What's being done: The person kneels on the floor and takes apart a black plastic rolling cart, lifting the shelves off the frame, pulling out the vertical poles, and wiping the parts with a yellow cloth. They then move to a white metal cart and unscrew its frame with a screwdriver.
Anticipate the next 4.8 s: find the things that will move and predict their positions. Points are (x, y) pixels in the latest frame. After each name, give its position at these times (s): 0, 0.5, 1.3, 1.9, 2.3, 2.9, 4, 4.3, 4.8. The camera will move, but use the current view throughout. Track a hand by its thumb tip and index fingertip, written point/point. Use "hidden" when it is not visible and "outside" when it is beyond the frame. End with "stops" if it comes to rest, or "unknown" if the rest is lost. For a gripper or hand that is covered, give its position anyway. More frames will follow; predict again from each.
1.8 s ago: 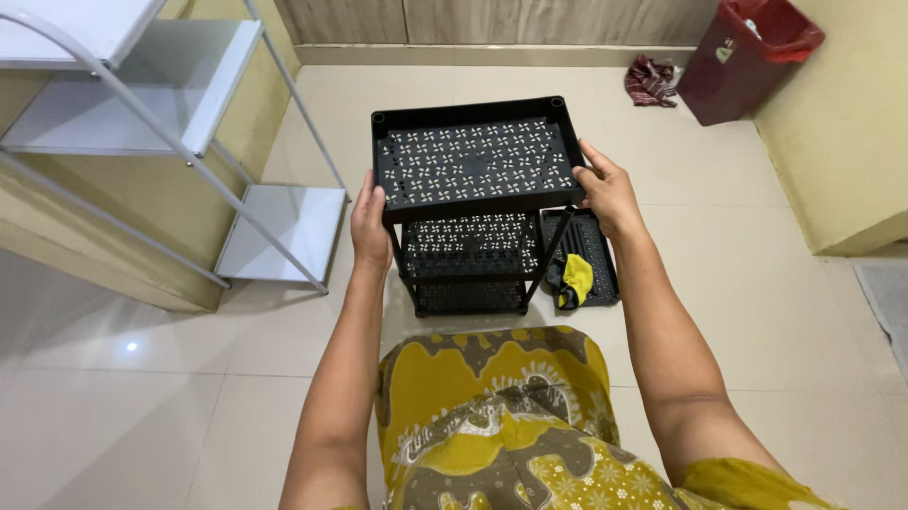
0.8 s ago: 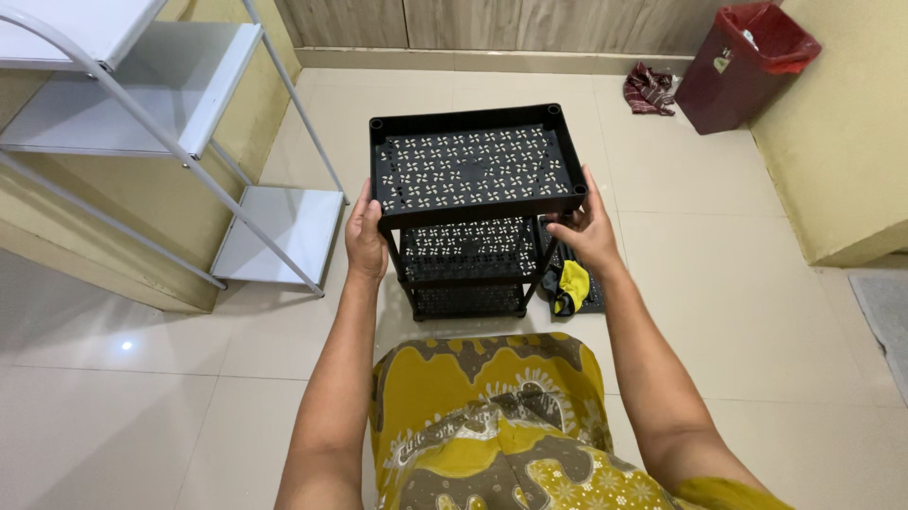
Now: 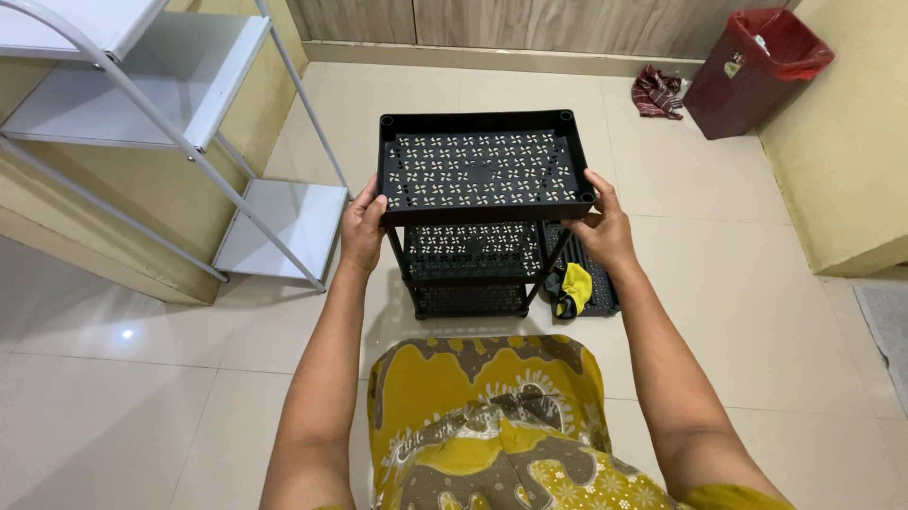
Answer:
left hand: (382, 197)/(383, 172) (383, 198)/(384, 175) (377, 195)/(384, 176) (404, 152)/(408, 141) (399, 155)/(405, 147) (400, 152)/(405, 144) (436, 117)/(441, 98) (540, 127)/(549, 105) (536, 127)/(552, 123)
right hand: (569, 221)/(589, 170) (582, 228)/(580, 170) (452, 219)/(430, 205) (399, 133)/(384, 113) (401, 137)/(387, 121) (402, 139)/(390, 122) (586, 154)/(576, 139) (561, 151)/(560, 142) (558, 152)/(562, 143)

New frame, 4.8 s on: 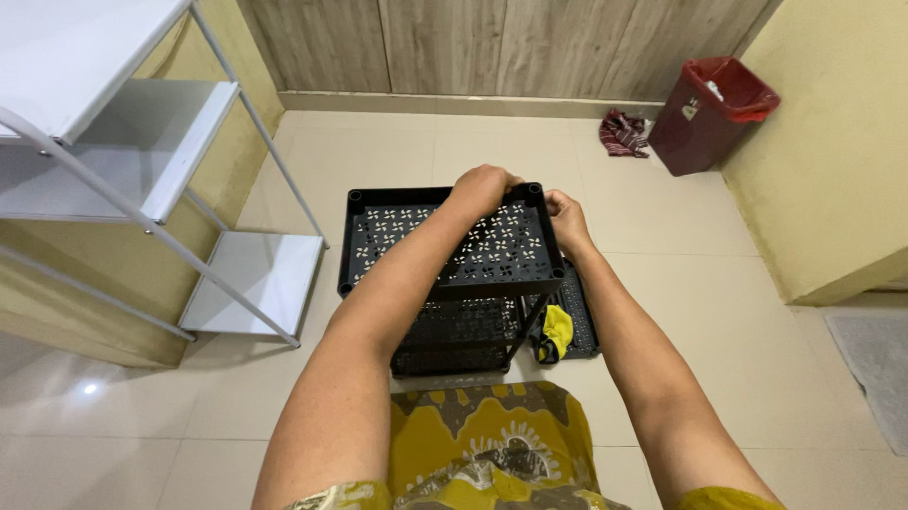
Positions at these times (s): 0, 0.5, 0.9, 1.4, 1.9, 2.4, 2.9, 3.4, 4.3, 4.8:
black plastic tiered cart: (451, 275) (453, 279) (450, 279) (458, 280) (463, 268) (465, 270) (452, 268) (451, 262) (456, 250) (444, 255)
left hand: (507, 189)/(522, 185) (443, 208)/(437, 175) (338, 287)/(346, 289) (351, 282)/(372, 278) (374, 302)/(378, 288) (374, 303)/(377, 291) (359, 298)/(364, 286) (320, 276)/(344, 262) (401, 127)/(375, 91) (340, 199)/(351, 202)
right hand: (531, 210)/(533, 201) (569, 262)/(566, 246) (565, 267)/(560, 260) (569, 267)/(572, 255) (295, 251)/(287, 204) (309, 279)/(297, 240) (540, 153)/(541, 117) (559, 160)/(562, 142) (502, 155)/(508, 156) (564, 199)/(558, 200)

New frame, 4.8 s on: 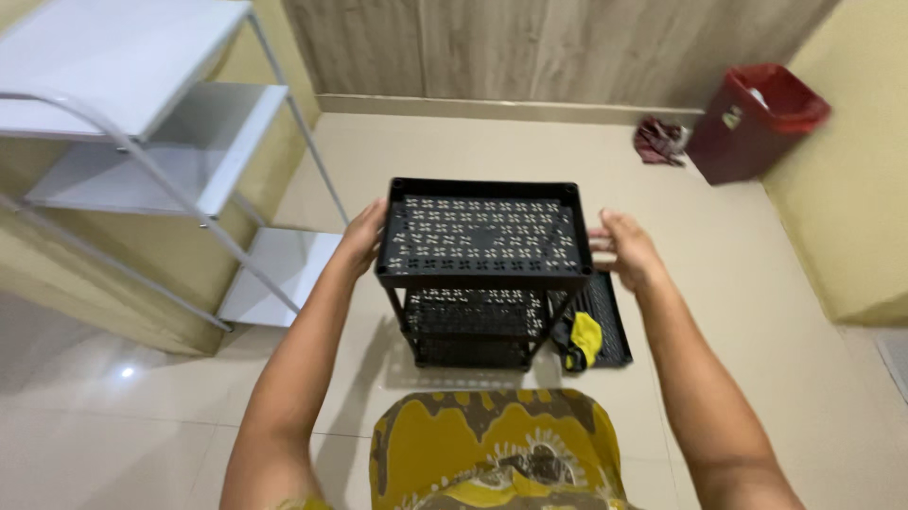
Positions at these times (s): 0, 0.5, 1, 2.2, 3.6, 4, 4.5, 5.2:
black plastic tiered cart: (480, 266) (489, 277) (490, 283) (485, 283) (510, 293) (521, 303) (520, 295) (515, 276)
left hand: (382, 205)/(392, 208) (381, 264)/(401, 265) (389, 261)/(372, 242) (562, 273)/(561, 275) (409, 252)/(423, 239) (425, 271)/(430, 261) (437, 268)/(439, 260) (417, 256)/(417, 242)
right hand: (608, 217)/(601, 218) (603, 276)/(584, 279) (574, 301)/(607, 259) (593, 293)/(591, 274) (590, 208)/(576, 175) (422, 291)/(414, 256) (420, 267)/(400, 261) (381, 199)/(379, 156)

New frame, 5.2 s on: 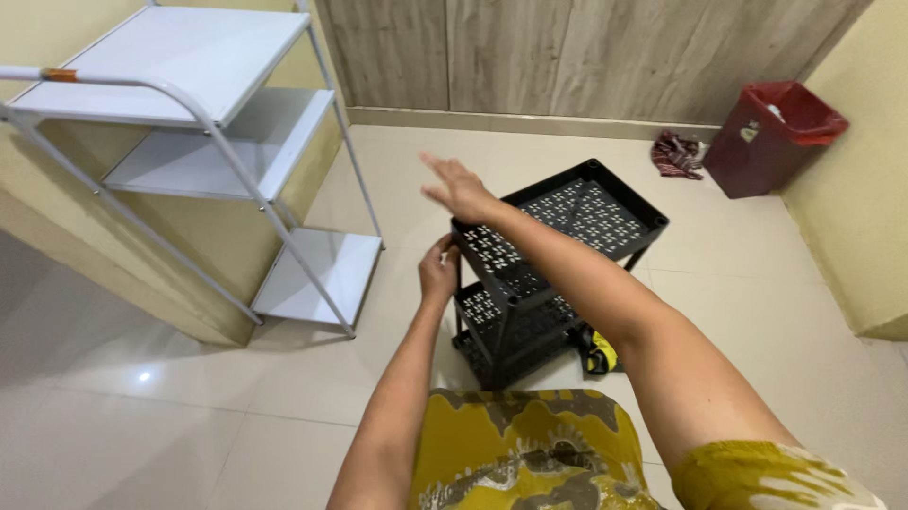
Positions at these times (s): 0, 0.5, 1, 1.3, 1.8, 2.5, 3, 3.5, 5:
black plastic tiered cart: (546, 266) (522, 248) (517, 247) (509, 234) stops
yellow cloth with dark backing: (600, 353) (600, 353) (600, 353) (600, 353) (594, 340) (584, 346) (596, 332) (625, 354) (621, 298)
black plastic pole: hidden hidden hidden hidden hidden hidden (620, 311) (631, 289) (591, 308)
left hand: (451, 250)/(450, 237) (448, 217)/(429, 204) (436, 240)/(425, 218) (537, 334)/(551, 321) (535, 323)/(529, 303) (532, 318)/(521, 310) (535, 314)/(527, 304) (556, 325)/(562, 325) (553, 366)/(558, 360)
right hand: (425, 192)/(423, 153) (617, 209)/(620, 198) (628, 232)/(616, 219) (633, 323)/(630, 325) (599, 338)/(608, 333) (591, 354)/(600, 335) (609, 332)/(611, 328) (644, 337)/(630, 339) (615, 263)/(616, 263)

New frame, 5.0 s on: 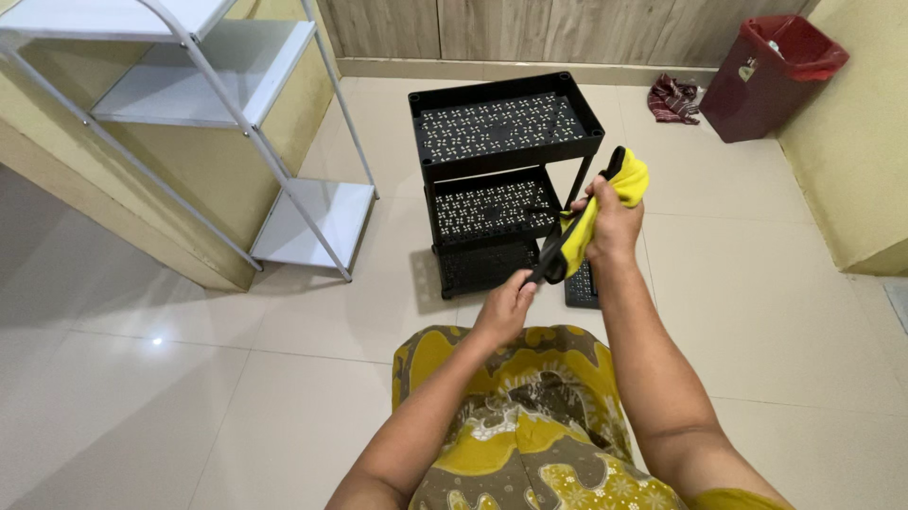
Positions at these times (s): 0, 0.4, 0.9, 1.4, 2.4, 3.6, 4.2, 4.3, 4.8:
black plastic tiered cart: (499, 170) (499, 170) (499, 170) (499, 170) (499, 170) (499, 170) (499, 170) (499, 170) (515, 208)
yellow cloth with dark backing: (599, 210) (571, 231) (615, 220) (603, 215) (581, 264) (505, 234) (500, 226) stops
black plastic pole: (572, 227) (562, 237) (561, 236) (572, 231) (508, 235) (440, 215) (460, 154) (469, 97) (479, 41)
left hand: (535, 284)/(540, 281) (535, 272)/(543, 280) (528, 277)/(523, 258) (533, 286)/(542, 250) (485, 211)/(473, 214) (380, 214)/(382, 204) (429, 134)/(426, 117) (443, 141)/(411, 125) (430, 188)/(421, 148)
right hand: (595, 180)/(597, 181) (561, 207)/(563, 195) (653, 192)/(615, 191) (609, 195)/(598, 194) (536, 273)/(541, 245) (536, 199)/(533, 197) (474, 192)/(476, 182) (475, 147)/(475, 135) (461, 81)/(466, 71)

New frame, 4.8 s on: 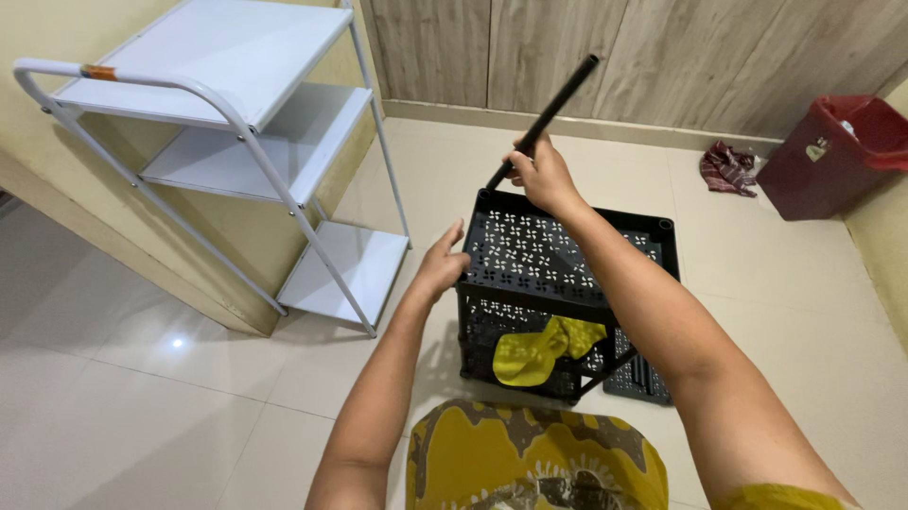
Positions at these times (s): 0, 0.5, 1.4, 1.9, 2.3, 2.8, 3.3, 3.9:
black plastic tiered cart: (556, 289) (555, 285) (553, 287) (528, 232) stops
yellow cloth with dark backing: (545, 350) (545, 350) (545, 350) (545, 350) (545, 350) (550, 294) (553, 282) (549, 273)
black plastic pole: (541, 123) (508, 124) (482, 134) (473, 125) stops
left hand: (467, 257)/(461, 213) (473, 232)/(460, 211) (476, 204)/(476, 185) (431, 242)/(420, 228) (471, 319)/(443, 298) (550, 332)/(543, 297) (561, 328)/(553, 296) (563, 330)/(555, 293)
right hand: (513, 154)/(519, 143) (488, 162)/(493, 148) (473, 170)/(484, 158) (647, 235)/(648, 210) (667, 300)/(667, 273) (627, 302)/(635, 281) (616, 370)/(622, 361) (604, 364)/(612, 360)

